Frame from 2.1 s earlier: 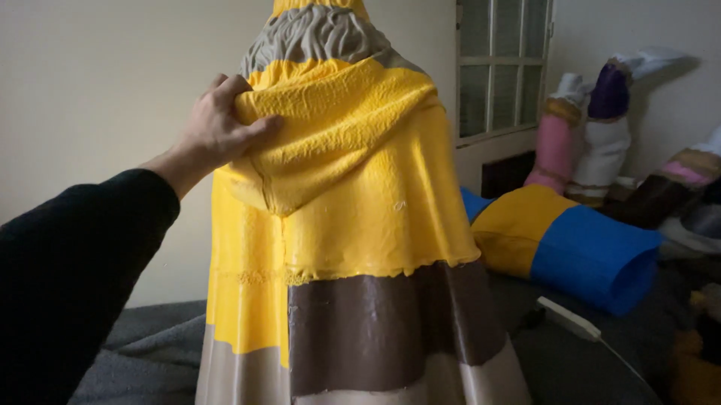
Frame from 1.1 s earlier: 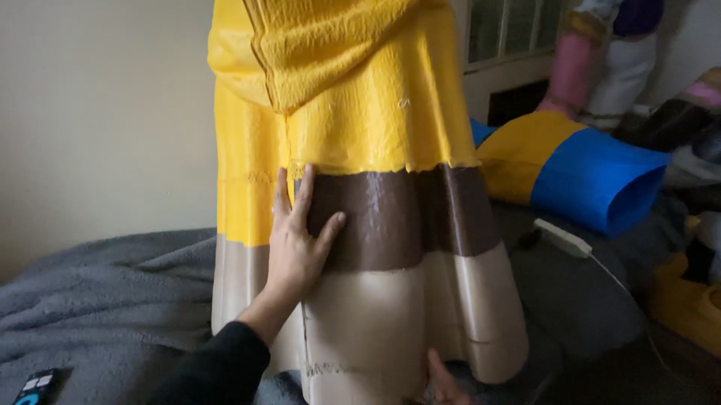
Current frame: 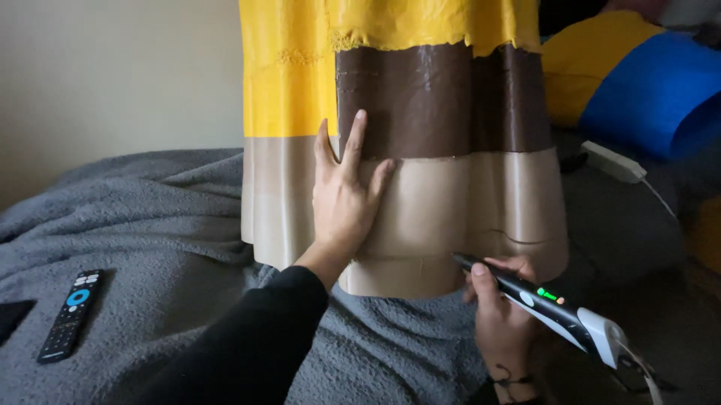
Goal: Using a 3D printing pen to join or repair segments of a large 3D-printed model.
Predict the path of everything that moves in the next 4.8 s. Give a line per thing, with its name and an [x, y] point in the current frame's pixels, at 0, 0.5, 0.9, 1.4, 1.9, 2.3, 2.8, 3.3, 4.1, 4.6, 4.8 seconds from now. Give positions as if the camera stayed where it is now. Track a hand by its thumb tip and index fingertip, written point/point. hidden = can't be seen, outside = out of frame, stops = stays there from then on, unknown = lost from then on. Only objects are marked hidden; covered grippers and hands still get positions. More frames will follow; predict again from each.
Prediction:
black and white 3D printing pen: [545, 306] [537, 308] [528, 309] [510, 313] [495, 317] [494, 318] [489, 322] [476, 325] [490, 323] [516, 319] [521, 317]
right hand: [477, 266]/[487, 265] [474, 265]/[485, 262] [463, 267]/[478, 264] [450, 267]/[467, 266] [438, 270]/[457, 267] [438, 271]/[457, 268] [433, 273]/[456, 268] [423, 277]/[444, 271] [434, 275]/[457, 270] [459, 272]/[477, 270] [464, 270]/[481, 267]

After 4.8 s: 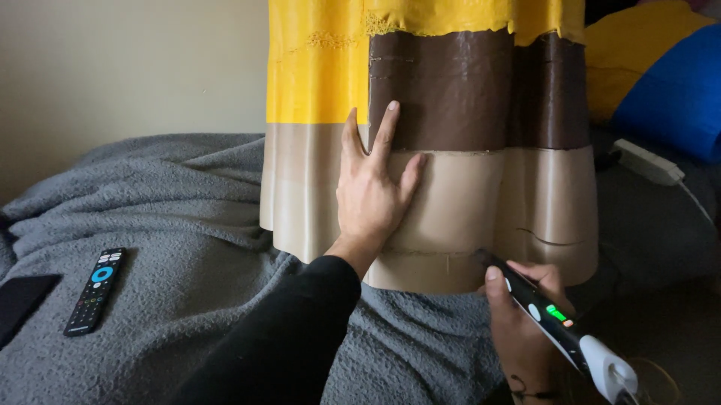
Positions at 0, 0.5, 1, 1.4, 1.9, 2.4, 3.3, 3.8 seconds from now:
black and white 3D printing pen: [553, 323] [568, 315] [565, 318] [546, 325] [527, 327] [506, 321] [499, 322] [479, 321]
left hand: [423, 158]/[393, 102] [422, 159]/[393, 103] [421, 159]/[393, 103] [422, 159]/[392, 103] [423, 157]/[393, 100] [423, 155]/[391, 95] [416, 148]/[386, 85] [416, 150]/[386, 89]
right hand: [492, 270]/[510, 268] [508, 265]/[522, 264] [506, 267]/[521, 266] [488, 271]/[508, 272] [468, 273]/[490, 272] [455, 275]/[480, 273] [448, 270]/[472, 267] [431, 272]/[456, 267]

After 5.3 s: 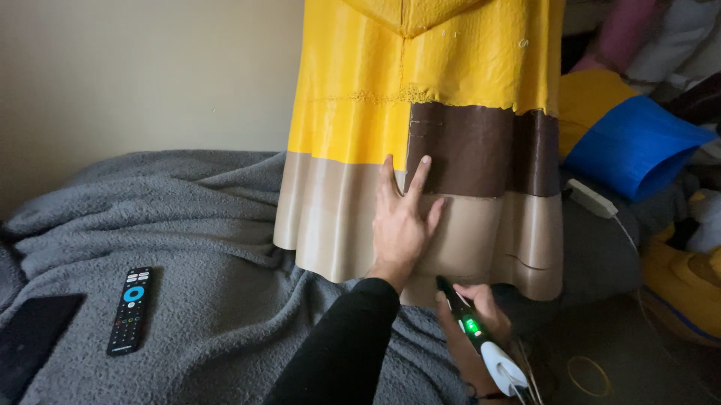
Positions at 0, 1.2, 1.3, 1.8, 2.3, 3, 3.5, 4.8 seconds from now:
black and white 3D printing pen: [475, 333] [443, 330] [441, 329] [438, 330] [438, 331] [439, 332] [452, 335] [462, 339]
right hand: [441, 294]/[460, 290] [414, 293]/[432, 292] [411, 294]/[429, 292] [408, 293]/[425, 292] [406, 294]/[423, 292] [406, 290]/[423, 292] [418, 293]/[436, 294] [429, 294]/[447, 293]

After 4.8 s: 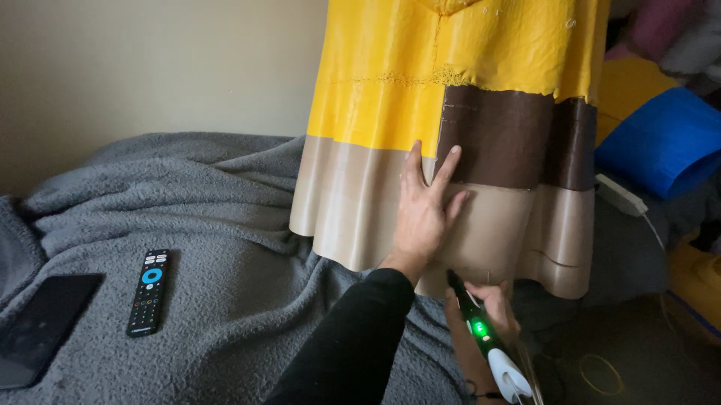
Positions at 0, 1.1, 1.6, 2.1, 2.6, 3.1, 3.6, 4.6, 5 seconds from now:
black and white 3D printing pen: [483, 334] hidden hidden hidden [493, 336] [503, 332] [476, 324] stops
left hand: [466, 195]/[457, 150] [466, 195]/[456, 150] [467, 195]/[457, 149] [467, 196]/[458, 150] [468, 193]/[458, 146] [466, 189]/[457, 144] [467, 187]/[456, 142] [467, 193]/[464, 145] [441, 232]/[468, 169]

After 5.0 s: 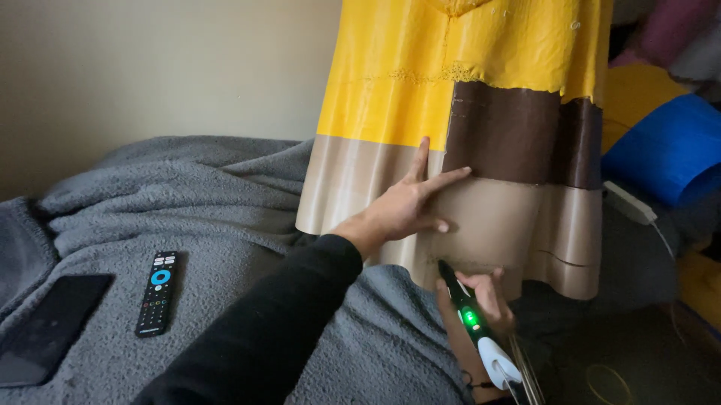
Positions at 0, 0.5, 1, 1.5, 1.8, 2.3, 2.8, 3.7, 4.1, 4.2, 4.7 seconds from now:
black and white 3D printing pen: [473, 324] [473, 324] [476, 329] [477, 331] [469, 332] [468, 334] [466, 332] [493, 336] [480, 334] [476, 333] [464, 330]
left hand: [442, 234]/[468, 171] [411, 254]/[470, 176] [412, 259]/[454, 194] [424, 274]/[419, 235] [425, 279]/[421, 238] [425, 281]/[423, 241] [427, 282]/[424, 243] [439, 270]/[416, 247] [431, 278]/[419, 251] stops
right hand: [440, 279]/[457, 283] [442, 280]/[461, 282] [442, 288]/[463, 286] [442, 290]/[462, 285] [435, 291]/[455, 287] [434, 294]/[453, 292] [434, 291]/[453, 291] [457, 293]/[477, 291] [446, 293]/[466, 291] [444, 293]/[464, 290] [432, 291]/[451, 287]

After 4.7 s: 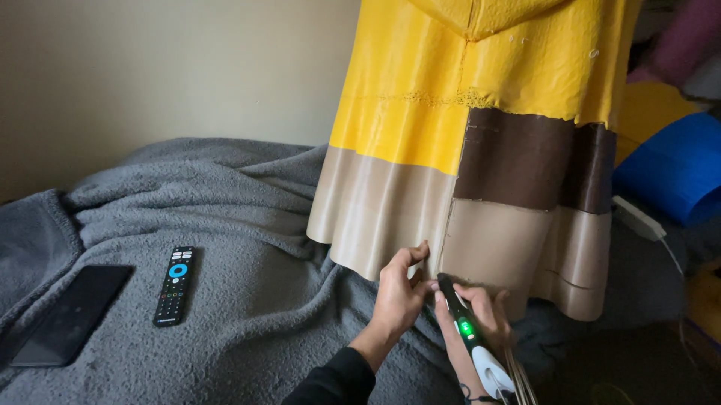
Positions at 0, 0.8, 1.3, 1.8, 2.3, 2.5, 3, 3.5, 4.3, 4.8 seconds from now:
black and white 3D printing pen: [469, 334] [473, 335] [501, 345] [504, 347] [494, 349] [502, 351] [491, 350] [500, 353] [495, 350] [506, 354]
left hand: [435, 286]/[427, 255] [433, 283]/[426, 255] [449, 276]/[424, 251] [458, 281]/[421, 250] [449, 290]/[426, 238] [450, 291]/[428, 241] [450, 292]/[428, 240] [450, 293]/[428, 241] [450, 293]/[427, 241] [459, 291]/[425, 241]
right hand: [438, 294]/[457, 291] [442, 296]/[459, 292] [466, 302]/[485, 303] [471, 305]/[492, 304] [462, 306]/[483, 303] [468, 308]/[490, 305] [458, 310]/[479, 308] [466, 310]/[487, 309] [461, 309]/[482, 306] [470, 309]/[491, 308]

